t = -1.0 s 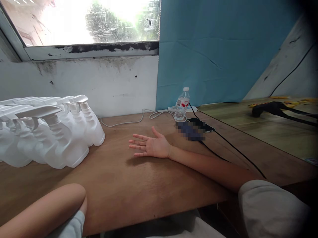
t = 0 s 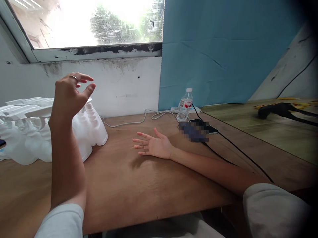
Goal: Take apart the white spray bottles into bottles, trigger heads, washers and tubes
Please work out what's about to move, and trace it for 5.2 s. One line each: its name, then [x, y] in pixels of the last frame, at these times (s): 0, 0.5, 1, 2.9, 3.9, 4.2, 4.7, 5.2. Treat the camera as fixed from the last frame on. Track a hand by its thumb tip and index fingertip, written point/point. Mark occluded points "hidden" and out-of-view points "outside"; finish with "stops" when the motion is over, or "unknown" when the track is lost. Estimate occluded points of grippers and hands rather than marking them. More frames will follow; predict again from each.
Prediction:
white plastic bottle body: [97, 127] [97, 127] [99, 127] [130, 108] [142, 105] stops
white trigger head: [87, 100] [90, 99] [94, 99] [236, 94] [183, 118] [163, 130] [148, 134] [139, 133]
thin translucent dip tube: hidden hidden hidden [186, 118] [192, 161] [195, 163] [185, 153] [167, 134]
left hand: [96, 84]/[94, 78] [101, 99]/[96, 96] [94, 100]/[98, 96] [131, 108]/[130, 109] [146, 115]/[140, 112] [154, 127]/[153, 125] [148, 132]/[147, 129] [141, 129]/[141, 131]
right hand: [153, 127]/[138, 133] [152, 129]/[138, 134] [149, 132]/[140, 139] [222, 107]/[220, 97] [184, 122]/[180, 126] [165, 132]/[167, 138] [158, 131]/[157, 129] [180, 130]/[181, 131]

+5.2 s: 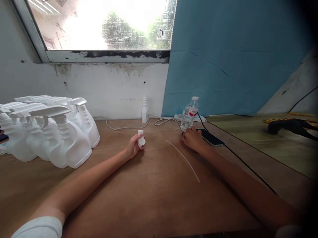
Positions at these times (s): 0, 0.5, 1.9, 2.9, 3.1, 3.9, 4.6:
thin metal pick tool: hidden [172, 130] [154, 150] [159, 148] [158, 148] [156, 150] [158, 151]
left hand: [143, 135]/[142, 136] [145, 136]/[141, 138] [149, 139]/[144, 139] [149, 137]/[144, 138] [149, 138]/[144, 138] [151, 141]/[146, 140] [150, 142]/[146, 141]
right hand: [183, 138]/[185, 139] [176, 133]/[171, 130] [154, 150]/[154, 154] [157, 148]/[155, 150] [157, 148]/[156, 152] [155, 151]/[156, 153] [155, 152]/[148, 147]

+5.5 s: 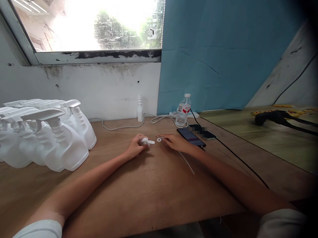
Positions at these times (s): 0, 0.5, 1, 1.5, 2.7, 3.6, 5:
white plastic bottle body: hidden hidden hidden hidden [148, 116] [118, 124] [133, 110]
white trigger head: [147, 141] [153, 147] stops
white trigger head: hidden hidden hidden hidden [180, 75] [179, 92] [274, 26]
thin translucent dip tube: hidden hidden hidden hidden hidden [148, 90] [225, 95]
thin metal pick tool: [163, 138] [163, 138] [165, 137] [162, 136] [188, 66] [192, 77] outside
left hand: [149, 146]/[150, 141] [146, 150]/[158, 144] [127, 122]/[134, 117] [54, 111]/[40, 103] [144, 124]/[142, 114] [115, 122]/[119, 125] [126, 119]/[124, 117]
right hand: [163, 140]/[156, 136] [162, 139]/[157, 137] [164, 139]/[159, 137] [162, 138]/[158, 136] [170, 81]/[175, 87] [180, 95]/[177, 87] [250, 49]/[252, 53]

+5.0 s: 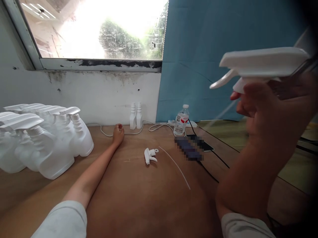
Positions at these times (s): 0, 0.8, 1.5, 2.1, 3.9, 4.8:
white trigger head: [258, 66] [132, 122] [120, 148] [121, 154] [124, 157] [121, 159]
thin translucent dip tube: [219, 116] [160, 144] [160, 146] stops
thin metal pick tool: [304, 65] [168, 121] [142, 132] hidden [135, 161] [135, 163]
left hand: [124, 126]/[122, 124] [125, 147]/[123, 142] [120, 143]/[124, 145] [124, 144]/[123, 151] [127, 147]/[125, 152] [128, 150]/[124, 156]
right hand: [238, 84]/[241, 84] [137, 126]/[134, 121] [136, 136]/[142, 141] [140, 157]/[140, 151] [136, 167]/[134, 167] [138, 164]/[135, 164]

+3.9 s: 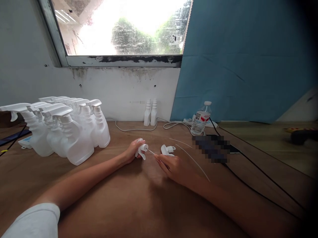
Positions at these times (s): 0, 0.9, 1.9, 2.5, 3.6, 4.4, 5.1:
white trigger head: [142, 151] [139, 152] [144, 154] [146, 144] [153, 156] [153, 153] [154, 150]
thin translucent dip tube: [183, 143] [183, 143] [183, 143] hidden hidden [194, 149] [193, 148]
thin metal pick tool: [155, 155] [156, 157] [159, 159] [172, 142] hidden [184, 147] [187, 146]
left hand: [146, 141]/[143, 146] [146, 144]/[142, 150] [148, 141]/[146, 150] [149, 146]/[149, 142] [153, 162]/[158, 153] [152, 161]/[158, 153] [153, 160]/[158, 150]
right hand: [157, 161]/[153, 161] [159, 158]/[155, 158] [162, 163]/[149, 152] [176, 146]/[168, 138] [145, 133]/[145, 131] [192, 141]/[190, 147] [193, 141]/[191, 146]

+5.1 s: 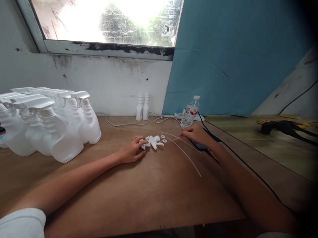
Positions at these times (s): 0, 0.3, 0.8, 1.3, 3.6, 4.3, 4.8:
white plastic bottle body: hidden hidden hidden hidden [121, 112] [134, 104] [135, 107]
white trigger head: hidden hidden hidden hidden [282, 65] [302, 60] [268, 62]
thin translucent dip tube: [182, 140] [183, 140] [171, 135] [190, 148] stops
thin translucent dip tube: hidden hidden hidden hidden [199, 66] [204, 80] [205, 87]
thin metal pick tool: [177, 138] [183, 139] hidden hidden [310, 38] outside hidden
left hand: [145, 153]/[150, 143] [144, 151]/[149, 141] [128, 106]/[128, 100] [86, 92]/[78, 89] [123, 104]/[126, 114] [137, 108]/[134, 107] [134, 99]/[133, 99]
right hand: [183, 133]/[181, 138] [186, 133]/[185, 139] [177, 136]/[174, 135] [182, 140]/[187, 142] [241, 85]/[263, 68] [264, 80]/[272, 66] [238, 77]/[251, 67]

